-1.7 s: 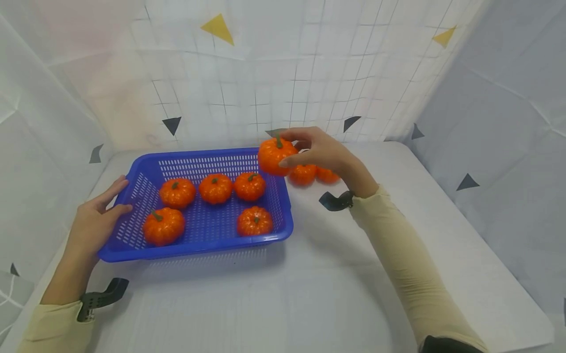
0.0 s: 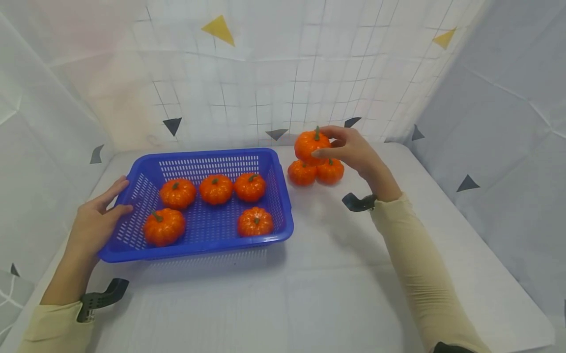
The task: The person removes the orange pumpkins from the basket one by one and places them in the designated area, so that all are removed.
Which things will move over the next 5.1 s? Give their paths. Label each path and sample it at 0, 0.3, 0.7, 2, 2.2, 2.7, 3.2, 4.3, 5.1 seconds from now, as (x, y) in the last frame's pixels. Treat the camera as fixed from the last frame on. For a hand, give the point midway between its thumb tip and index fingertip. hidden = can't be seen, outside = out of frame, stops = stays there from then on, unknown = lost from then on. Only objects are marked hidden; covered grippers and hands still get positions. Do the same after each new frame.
small orange pumpkin: (312, 147) (318, 147) (327, 148) (348, 151) (350, 151) (355, 152) (358, 158) (357, 169) (356, 169)
right hand: (319, 143) (325, 142) (335, 142) (355, 144) (358, 145) (364, 146) (367, 151) (365, 162) (367, 161)

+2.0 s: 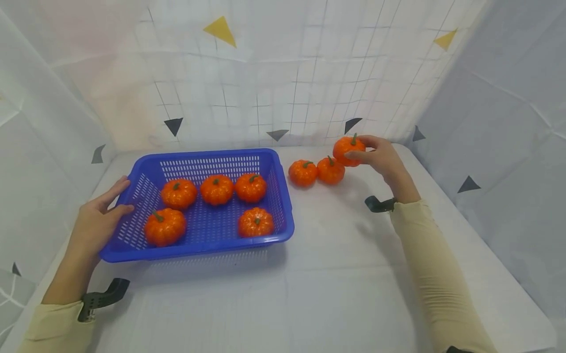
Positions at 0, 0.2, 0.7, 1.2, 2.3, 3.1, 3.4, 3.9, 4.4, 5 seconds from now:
small orange pumpkin: (349, 151) (351, 151) (356, 153) (359, 158) (358, 169) stops
right hand: (356, 145) (359, 146) (365, 147) (368, 152) (366, 163) (368, 161) (372, 151) (362, 137) (329, 132) (287, 138)

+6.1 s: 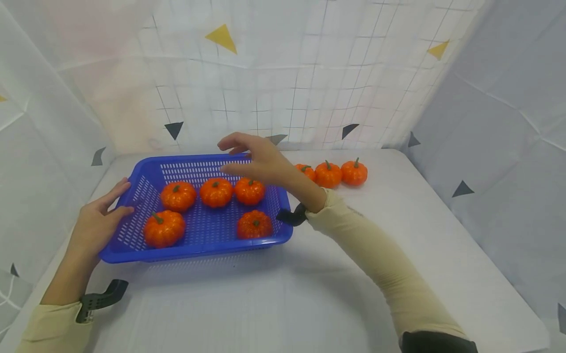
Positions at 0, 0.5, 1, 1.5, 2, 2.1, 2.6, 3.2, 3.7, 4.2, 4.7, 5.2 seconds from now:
right hand: (225, 158) (204, 169) (189, 179) (182, 185) (177, 198) (177, 201) (176, 209) (174, 217) (173, 227) (174, 231) stops

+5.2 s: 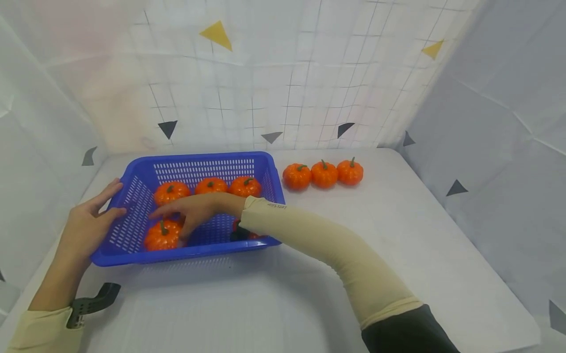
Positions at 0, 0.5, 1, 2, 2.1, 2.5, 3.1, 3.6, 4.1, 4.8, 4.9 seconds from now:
small orange pumpkin: (164, 237) (167, 234) (168, 227) (172, 215) (172, 213) (179, 205) (197, 193) (216, 187) (230, 185) (250, 183) (252, 183)
right hand: (168, 232) (169, 232) (169, 223) (173, 209) (174, 208) (183, 198) (200, 187) (218, 181) (232, 179) (256, 176) (258, 175)

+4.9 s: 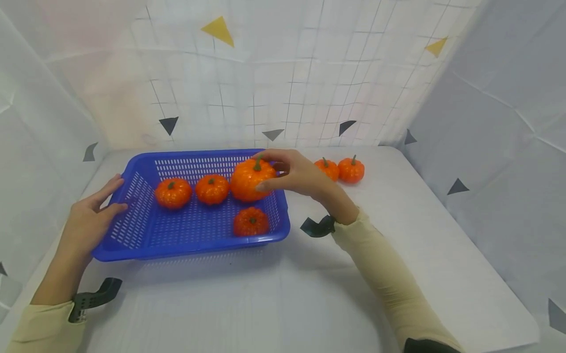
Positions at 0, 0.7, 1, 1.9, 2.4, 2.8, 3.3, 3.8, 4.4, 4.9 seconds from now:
small orange pumpkin: (254, 180) (276, 180) (279, 182) (297, 178) (302, 180) (303, 186) (306, 189) (305, 195) stops
right hand: (260, 173) (276, 174) (283, 175) (300, 175) (307, 178) (311, 182) (313, 185) (312, 191) stops

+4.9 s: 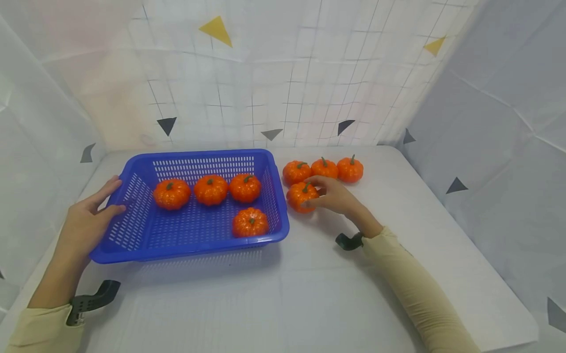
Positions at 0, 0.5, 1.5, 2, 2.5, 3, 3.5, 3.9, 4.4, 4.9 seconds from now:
small orange pumpkin: (250, 224) (250, 224) (250, 224) (250, 224) (250, 224) (250, 224) (248, 224) (244, 225) (240, 224) (237, 221)
right hand: (310, 194) (310, 195) (312, 189) (301, 178) (272, 193) (252, 212) (247, 221) (246, 224) (243, 225) (236, 222)

